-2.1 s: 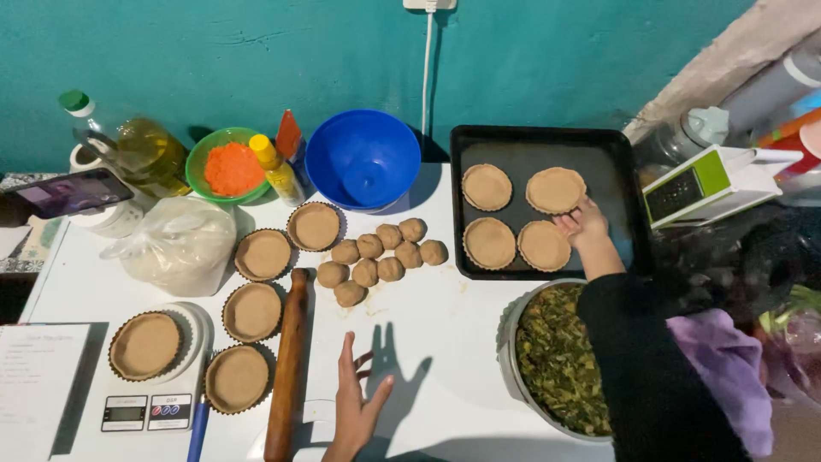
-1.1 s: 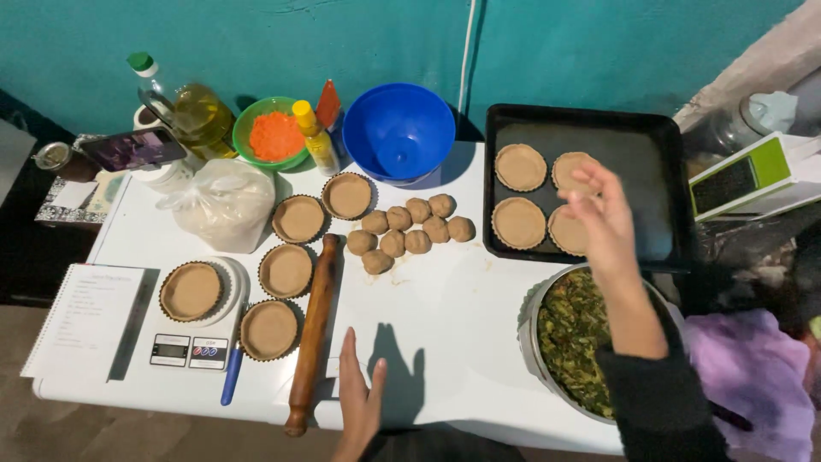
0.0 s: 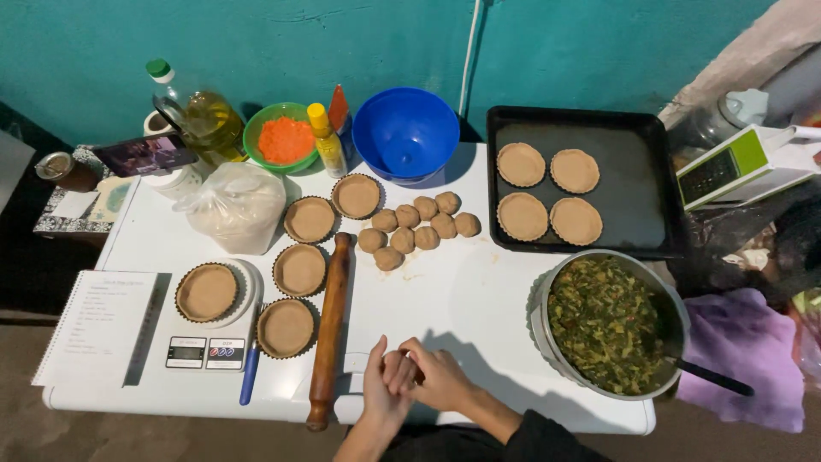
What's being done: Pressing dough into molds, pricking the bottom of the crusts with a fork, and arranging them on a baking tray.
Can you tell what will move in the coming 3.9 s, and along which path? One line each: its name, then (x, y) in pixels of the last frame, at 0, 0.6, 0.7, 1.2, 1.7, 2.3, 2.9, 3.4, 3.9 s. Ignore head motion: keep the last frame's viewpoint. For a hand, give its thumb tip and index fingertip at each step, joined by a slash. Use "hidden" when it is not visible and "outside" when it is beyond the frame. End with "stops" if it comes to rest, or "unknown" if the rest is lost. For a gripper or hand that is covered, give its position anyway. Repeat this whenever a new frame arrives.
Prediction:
dough ball: (387, 258) (379, 255) (378, 255) (390, 279) (385, 267) (379, 251) stops
blue-handled fork: (251, 359) (251, 359) (251, 359) (251, 359) (251, 359) (251, 359) (255, 352) (253, 364) (293, 356)
left hand: (378, 343)/(384, 377) (355, 364)/(360, 365) (352, 360)/(358, 362) (351, 353)/(358, 353) (376, 358)/(377, 345) (368, 357)/(367, 344) (256, 382)/(235, 370) (237, 386)/(223, 380) (257, 381)/(256, 366)
right hand: (397, 377)/(406, 353) (372, 268)/(373, 241) (376, 268)/(376, 246) (390, 297)/(391, 275) (382, 270)/(394, 253) (377, 264)/(374, 230) (462, 346)/(468, 327) (428, 350)/(430, 323) (349, 391)/(335, 343)

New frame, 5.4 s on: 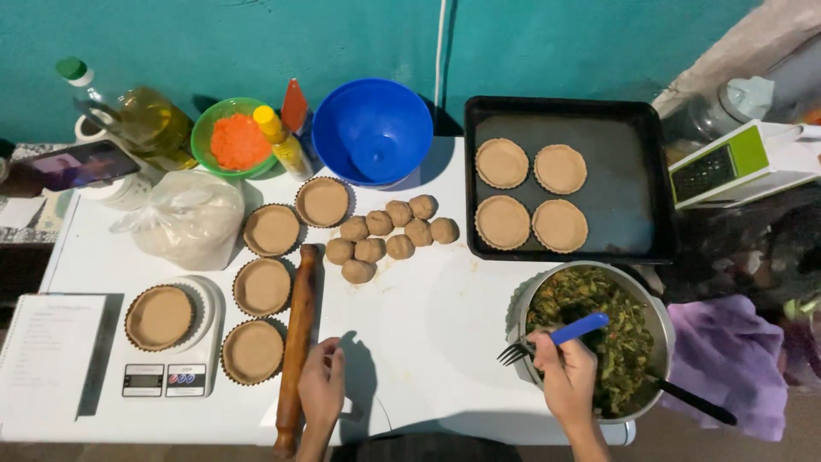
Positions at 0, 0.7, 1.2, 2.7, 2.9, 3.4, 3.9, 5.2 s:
blue-handled fork: (554, 338) (491, 359) (475, 346) (395, 343) (397, 349) (403, 354) (411, 358) (406, 336)
dough-lined tart mold: (253, 352) (253, 344) (378, 328) (387, 318) stops
left hand: (337, 352)/(335, 342) (276, 378)/(229, 317) (390, 363)/(357, 293) (393, 351)/(351, 292) stops
right hand: (543, 339)/(534, 338) (477, 363)/(475, 357) (461, 347)/(462, 338) (387, 344)/(391, 333) (390, 353)/(392, 338) (397, 358)/(399, 346) (405, 362)/(407, 350) (399, 339)/(402, 326)

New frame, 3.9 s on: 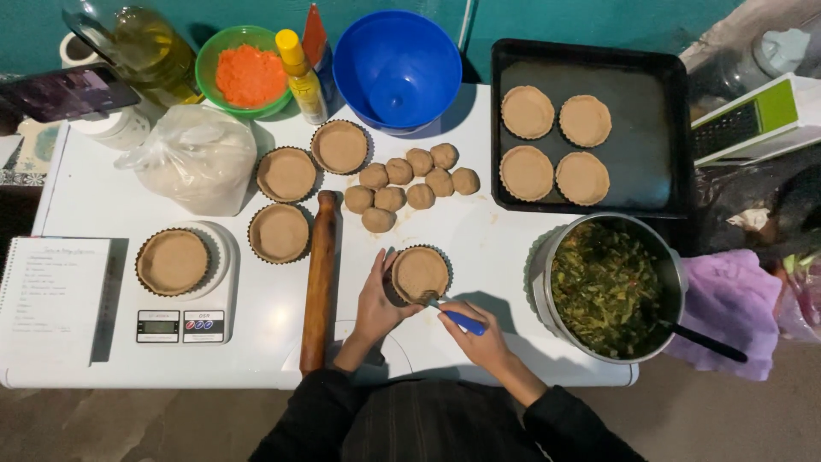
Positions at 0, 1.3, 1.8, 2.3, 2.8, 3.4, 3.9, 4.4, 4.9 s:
blue-handled fork: (452, 314) (445, 293) (450, 302) (461, 296) (440, 278) (449, 286) (453, 289) (465, 292) (445, 273)
left hand: (423, 310)/(381, 249) (424, 308)/(382, 248) (424, 307)/(381, 248) (424, 307)/(382, 247) (424, 309)/(384, 248) (424, 307)/(383, 247) (424, 308)/(382, 248) (428, 309)/(386, 253) (438, 312)/(396, 265)
right hand: (442, 318)/(443, 307) (435, 296)/(437, 283) (439, 305)/(442, 292) (449, 298)/(450, 290) (430, 280)/(433, 267) (439, 288)/(442, 278) (443, 292)/(446, 283) (454, 295)/(456, 288) (436, 277)/(437, 269)

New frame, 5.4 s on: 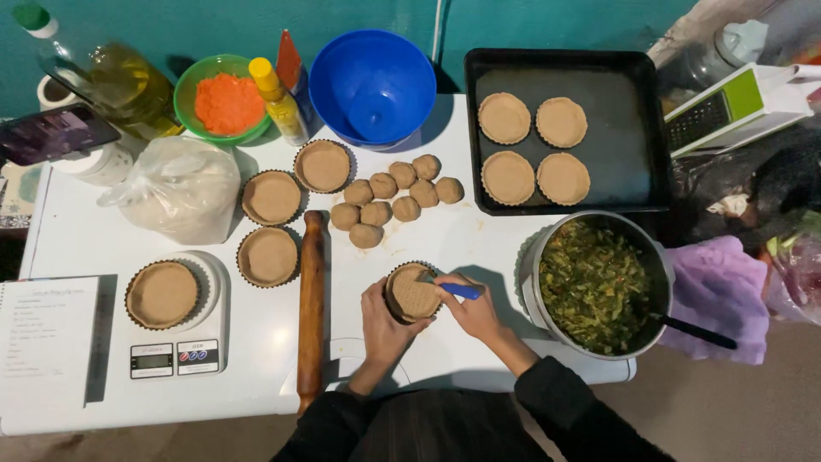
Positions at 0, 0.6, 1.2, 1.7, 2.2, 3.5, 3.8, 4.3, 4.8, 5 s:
blue-handled fork: (446, 285) (457, 290) (466, 301) (507, 273) (502, 273) (677, 185) (662, 201) (711, 158) (549, 254) (476, 285)
dough-lined tart mold: (414, 291) (414, 291) (417, 288) (418, 287) (398, 294) (633, 167) (618, 182) stops
dough-lined tart mold: (268, 257) (268, 257) (268, 257) (268, 257) (268, 257) (268, 257) (268, 257) (281, 254) (318, 274) (398, 286)
left hand: (430, 322)/(384, 279) (431, 319)/(386, 279) (431, 320)/(388, 276) (440, 332)/(383, 272) (415, 327)/(359, 271) (434, 321)/(403, 286) (416, 313)/(400, 288) (294, 284)/(253, 232) (349, 299)/(276, 249) (416, 311)/(367, 263)
right hand: (438, 289)/(439, 281) (446, 293)/(448, 285) (454, 305)/(455, 297) (498, 271)/(490, 278) (484, 279)/(480, 283) (667, 155)/(664, 165) (660, 168)/(657, 182) (709, 140)/(697, 137) (549, 258)/(539, 250) (472, 289)/(470, 277)

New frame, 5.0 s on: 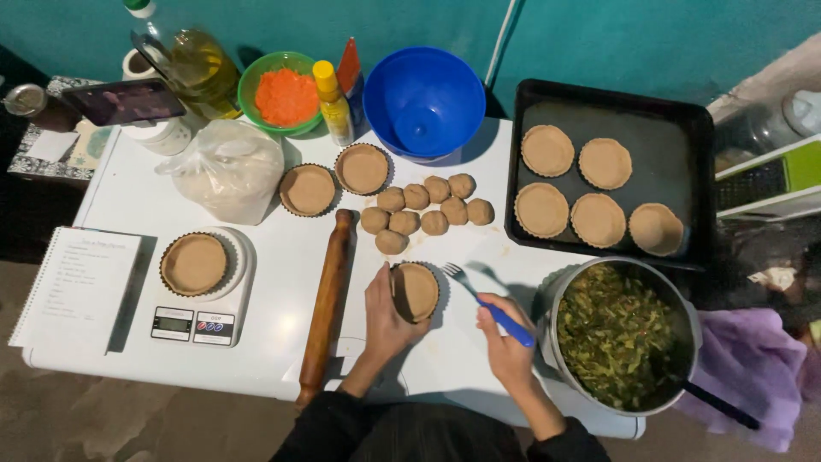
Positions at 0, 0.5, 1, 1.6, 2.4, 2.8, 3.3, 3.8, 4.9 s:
blue-handled fork: (489, 305) (425, 313) (421, 321) (427, 327) (421, 297) (424, 307) (429, 321) (441, 331) (437, 307)
right hand: (484, 309)/(484, 297) (419, 316)/(419, 305) (412, 325)/(413, 311) (419, 333)/(419, 320) (414, 300)/(415, 288) (420, 313)/(419, 300) (423, 327)/(422, 312) (434, 338)/(434, 324) (428, 310)/(430, 298)

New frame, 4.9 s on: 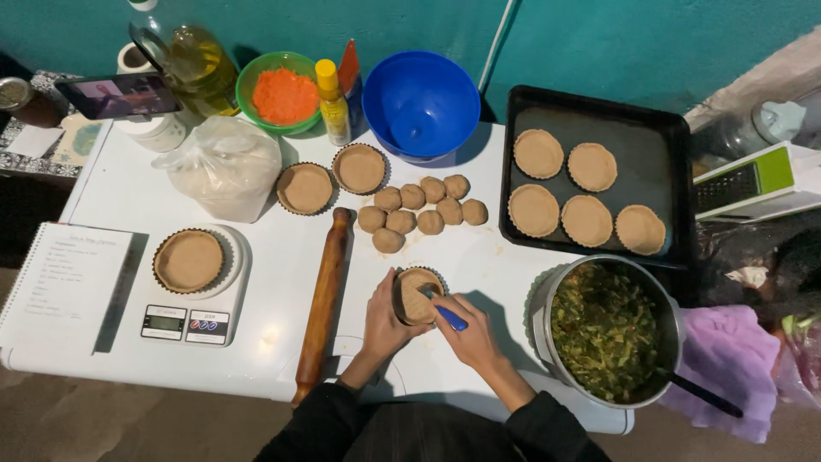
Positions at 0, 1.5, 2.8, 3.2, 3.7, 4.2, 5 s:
blue-handled fork: (443, 308) (446, 299) (519, 325) (515, 314) (484, 305) (496, 310) (447, 325)
dough-lined tart mold: (419, 296) (419, 293) (476, 281) (488, 269) stops
dough-lined tart mold: (305, 189) (305, 189) (305, 189) (305, 189) (310, 186) (398, 282) (434, 305)
left hand: (432, 330)/(390, 268) (429, 328)/(390, 268) (482, 315)/(457, 246) (406, 237)/(395, 198) (310, 217)/(305, 153) (399, 330)/(394, 243) (442, 342)/(409, 275)
right hand: (434, 310)/(435, 299) (439, 304)/(440, 294) (509, 324)/(513, 310) (507, 314)/(511, 302) (476, 307)/(476, 297) (489, 315)/(489, 301) (439, 324)/(440, 314)

